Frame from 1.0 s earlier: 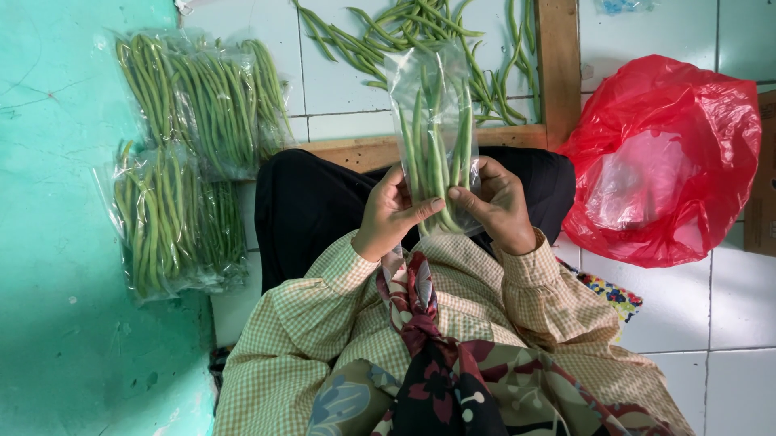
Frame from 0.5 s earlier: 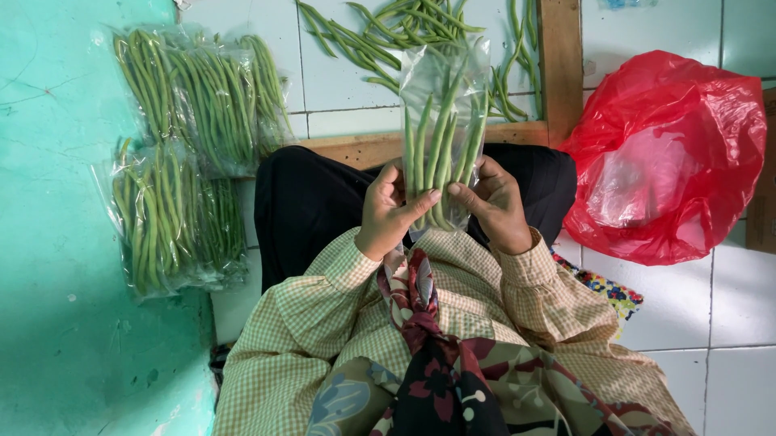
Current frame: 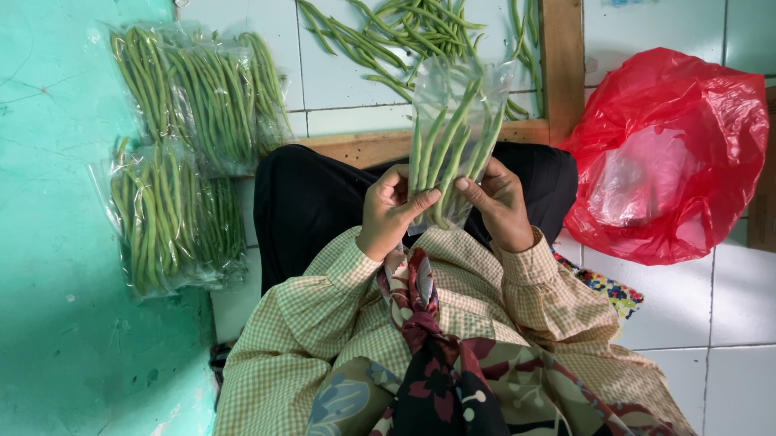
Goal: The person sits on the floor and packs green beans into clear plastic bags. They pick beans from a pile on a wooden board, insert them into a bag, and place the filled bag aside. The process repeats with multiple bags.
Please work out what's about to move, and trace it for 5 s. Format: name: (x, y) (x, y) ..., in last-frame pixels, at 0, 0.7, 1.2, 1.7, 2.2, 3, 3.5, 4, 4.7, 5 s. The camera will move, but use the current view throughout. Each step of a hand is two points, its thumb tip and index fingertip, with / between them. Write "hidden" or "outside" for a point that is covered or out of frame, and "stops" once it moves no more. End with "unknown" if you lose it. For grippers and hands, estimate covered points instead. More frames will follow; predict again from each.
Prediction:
clear plastic bag of green beans: (453, 143) (411, 156) (368, 155) (361, 153) (375, 147) (420, 171) (427, 172) (421, 179) (429, 135) (433, 160)
single long green bean: hidden (461, 108) (461, 108) (455, 119) (518, 87) (527, 97) (426, 160) hidden hidden hidden
left hand: (440, 191)/(430, 174) (420, 182)/(412, 161) (368, 169)/(356, 146) (354, 163)/(354, 138) (366, 170)/(374, 150) (403, 193)/(415, 172) (407, 191)/(420, 172) (414, 193)/(428, 173) (432, 148)/(428, 116) (396, 89)/(417, 61)
right hand: (459, 174)/(457, 166) (432, 178)/(433, 165) (476, 121)/(476, 109) (478, 126)/(483, 121) (554, 79)/(557, 78) (606, 66)/(591, 66) (463, 129)/(456, 130) (423, 166)/(441, 162) (424, 202)/(431, 197) (430, 219)/(431, 215)

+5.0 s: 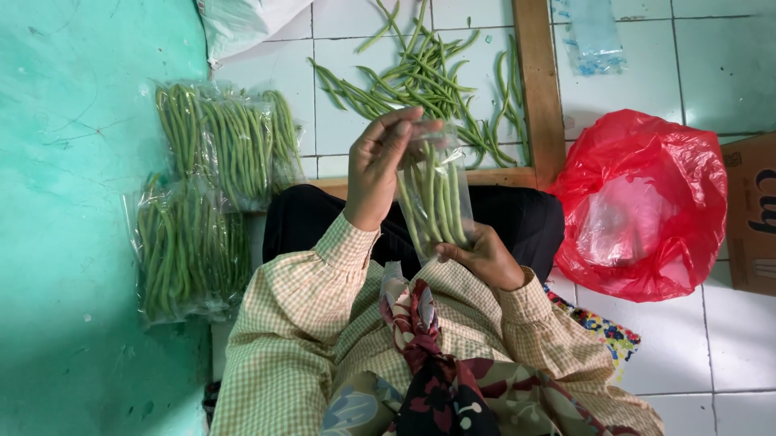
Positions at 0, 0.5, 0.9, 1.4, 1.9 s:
clear plastic bag of green beans: (434, 191) (447, 165) (452, 172) (457, 181) (448, 171)
left hand: (404, 128)/(422, 108) (454, 205)/(449, 195) (459, 215)/(447, 205) (465, 220)/(450, 200) (473, 230)/(444, 174)
right hand: (432, 248)/(432, 245) (465, 211)/(459, 207) (468, 213)/(471, 200) (468, 212)/(469, 200) (440, 213)/(453, 196)

